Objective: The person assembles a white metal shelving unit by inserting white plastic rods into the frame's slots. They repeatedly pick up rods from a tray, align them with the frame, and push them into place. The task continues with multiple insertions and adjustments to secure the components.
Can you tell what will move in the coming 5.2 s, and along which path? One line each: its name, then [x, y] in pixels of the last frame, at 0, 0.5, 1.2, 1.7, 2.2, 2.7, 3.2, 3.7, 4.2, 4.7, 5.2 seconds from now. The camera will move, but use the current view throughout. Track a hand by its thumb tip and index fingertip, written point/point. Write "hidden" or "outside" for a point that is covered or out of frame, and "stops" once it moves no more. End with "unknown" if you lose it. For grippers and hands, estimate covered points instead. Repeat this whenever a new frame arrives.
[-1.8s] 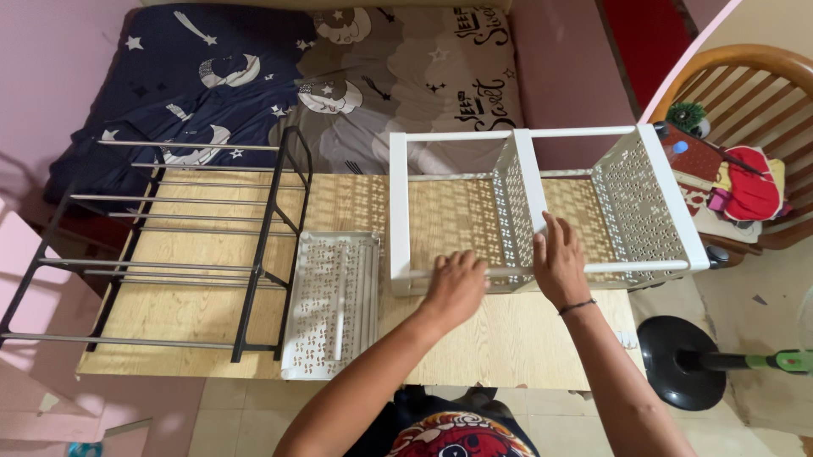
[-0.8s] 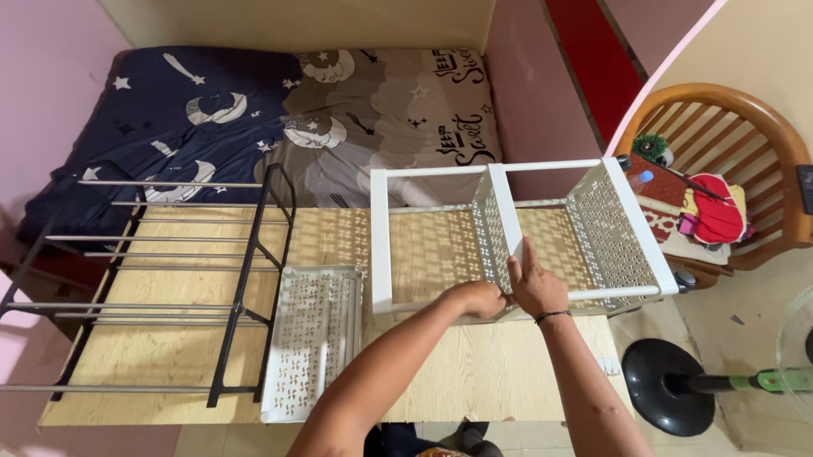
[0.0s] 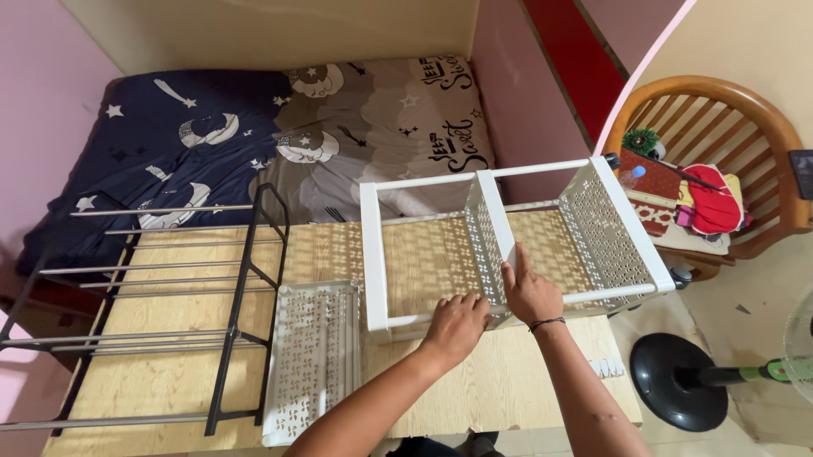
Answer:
left hand: [490, 319]/[481, 310] [501, 308]/[470, 324] [479, 320]/[485, 307] [498, 312]/[487, 317] [504, 304]/[488, 317] [483, 319]/[483, 303] [497, 307]/[474, 325] [493, 312]/[484, 307] [494, 315]/[480, 315] [503, 308]/[479, 326] [473, 321]/[480, 303]

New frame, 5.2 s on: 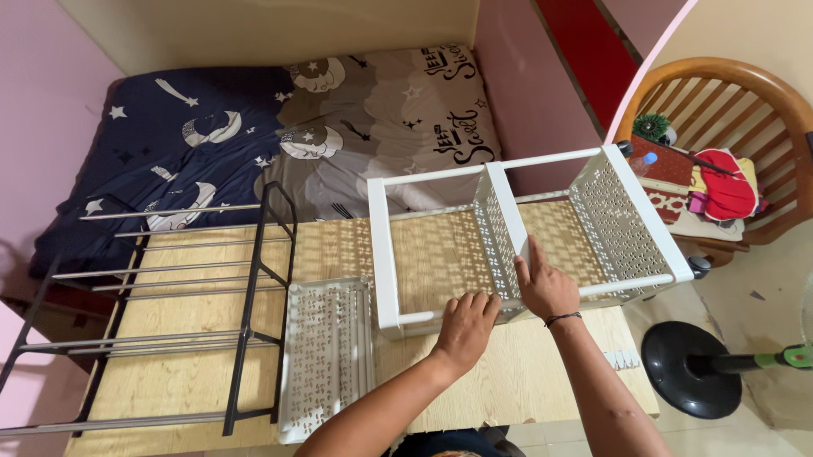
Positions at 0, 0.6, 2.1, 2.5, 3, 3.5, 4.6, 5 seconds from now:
left hand: [486, 316]/[493, 298] [516, 303]/[503, 309] [521, 314]/[500, 325] [513, 316]/[499, 314] [464, 329]/[450, 323] [468, 326]/[446, 338] [467, 317]/[443, 325] [472, 308]/[440, 329]

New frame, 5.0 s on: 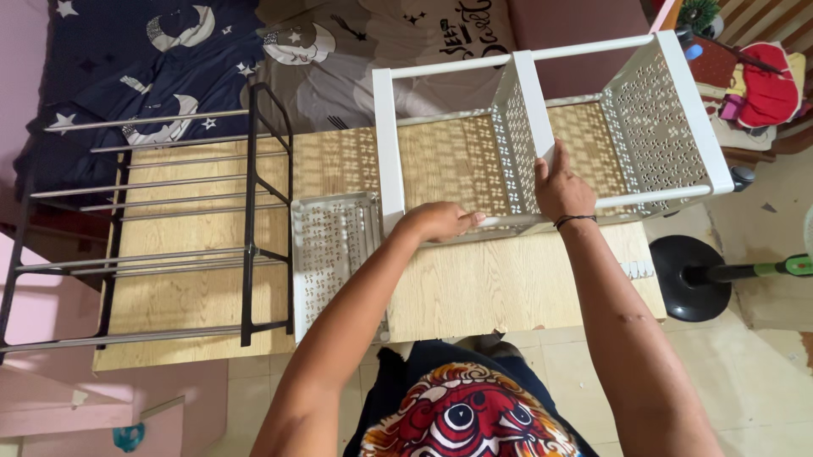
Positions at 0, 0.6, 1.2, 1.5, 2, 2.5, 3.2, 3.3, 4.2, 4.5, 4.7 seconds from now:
left hand: [485, 218]/[452, 239] [474, 230]/[462, 223] [485, 229]/[463, 238] [475, 218]/[468, 217] [411, 182]/[379, 160] [407, 185]/[377, 160] stops
right hand: [541, 162]/[560, 139] [540, 162]/[558, 140] [537, 160]/[556, 138] [543, 153]/[569, 128] [454, 238]/[463, 224] [450, 229]/[465, 238] [431, 239]/[446, 226] [431, 237]/[450, 231] [429, 241]/[433, 225] [423, 239]/[436, 230] [423, 232]/[438, 234]

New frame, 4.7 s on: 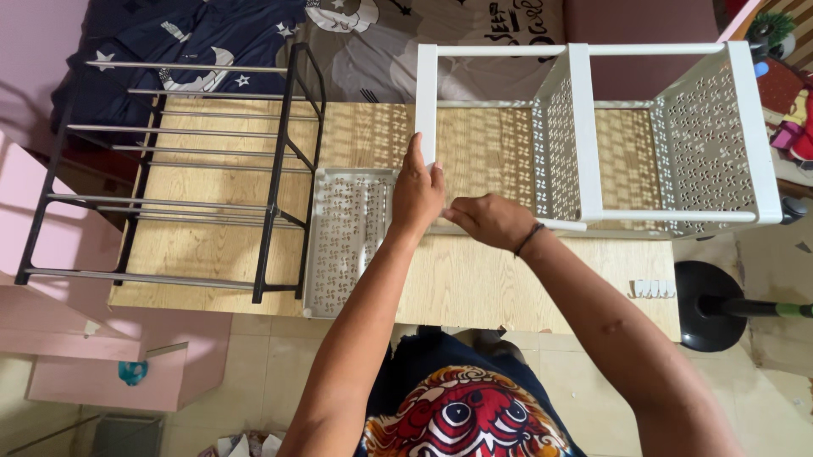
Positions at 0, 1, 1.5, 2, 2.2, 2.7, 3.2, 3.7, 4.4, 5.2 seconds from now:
white plastic rod: [513, 220] [512, 221] [507, 222] [501, 246] [503, 264] [476, 291] [461, 291] [454, 313] [395, 305] [363, 244]
left hand: [436, 163]/[414, 133] [435, 164]/[412, 133] [434, 165]/[411, 134] [435, 166]/[412, 135] [436, 168]/[415, 141] [438, 280]/[437, 271] [451, 327]/[449, 311] [451, 352]/[445, 338] [411, 338]/[401, 328] [374, 271]/[366, 253]
right hand: [448, 215]/[462, 220] [448, 221]/[448, 211] [443, 212]/[452, 234] [460, 220]/[461, 247] [468, 236]/[458, 244] [469, 262]/[469, 246] [466, 258]/[465, 239] [452, 295]/[458, 258] [413, 334]/[401, 299] [380, 283]/[373, 256]

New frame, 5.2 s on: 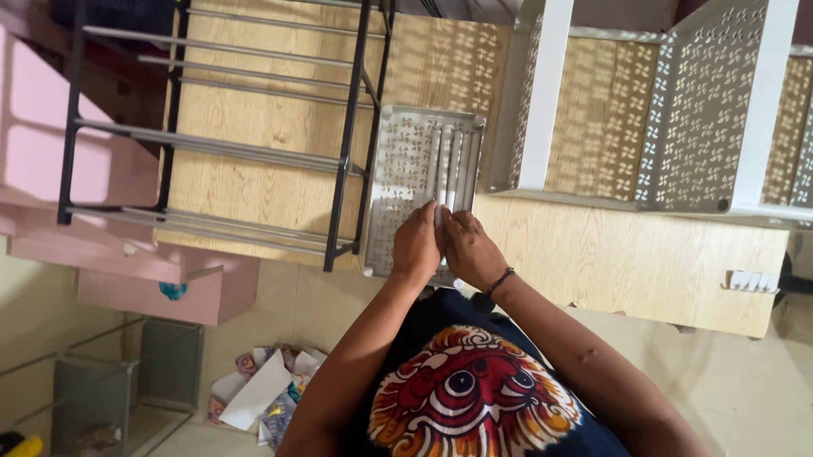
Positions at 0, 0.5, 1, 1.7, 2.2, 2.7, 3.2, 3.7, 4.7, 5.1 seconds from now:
white tiered shelving cart: [705, 112] [705, 112] [705, 112] [705, 112] [705, 112] [743, 94] [731, 95] [762, 129] [791, 42] outside
white plastic rod: [442, 201] [442, 183] [442, 183] [451, 189] [451, 189] [451, 189] [451, 189] hidden hidden hidden
white plastic rod: [584, 201] [584, 201] [584, 201] [584, 201] [584, 201] [584, 201] [584, 201] [584, 201] [584, 201] [636, 60]
left hand: [441, 224]/[433, 201] [429, 224]/[429, 200] [419, 215]/[420, 193] [420, 208]/[420, 190] [448, 204]/[443, 185] [535, 188]/[510, 150] [532, 180]/[503, 152] [587, 162]/[560, 124] outside outside
right hand: [449, 240]/[444, 209] [447, 232]/[443, 210] [459, 231]/[451, 201] [474, 242]/[471, 218] [565, 238]/[570, 216] [695, 241]/[755, 226] [718, 217]/[802, 200] outside outside [717, 99]/[749, 64]

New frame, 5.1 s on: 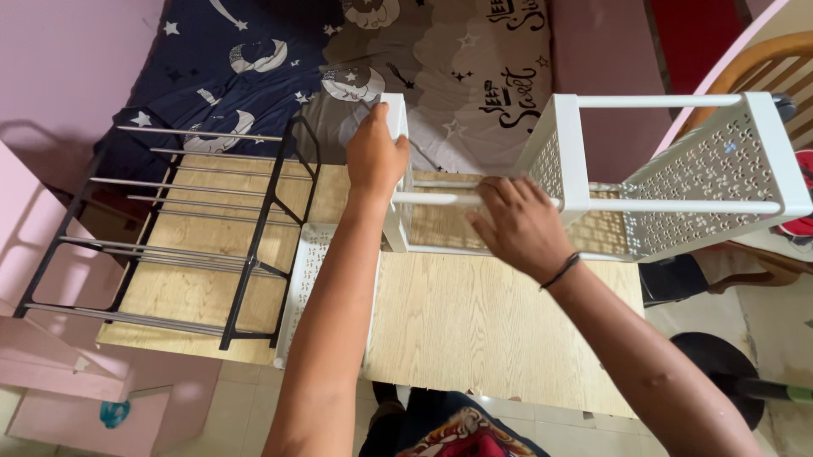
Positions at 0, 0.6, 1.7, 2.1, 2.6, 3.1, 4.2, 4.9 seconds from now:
white plastic rod: [476, 199] [479, 194] [484, 190] [491, 193] [498, 196] stops
right hand: [471, 212]/[485, 193] [453, 205]/[496, 208] [411, 200]/[440, 194] [413, 191]/[443, 207] [407, 209]/[416, 192] [399, 198]/[416, 203] [401, 196]/[418, 202] [405, 203]/[422, 192]

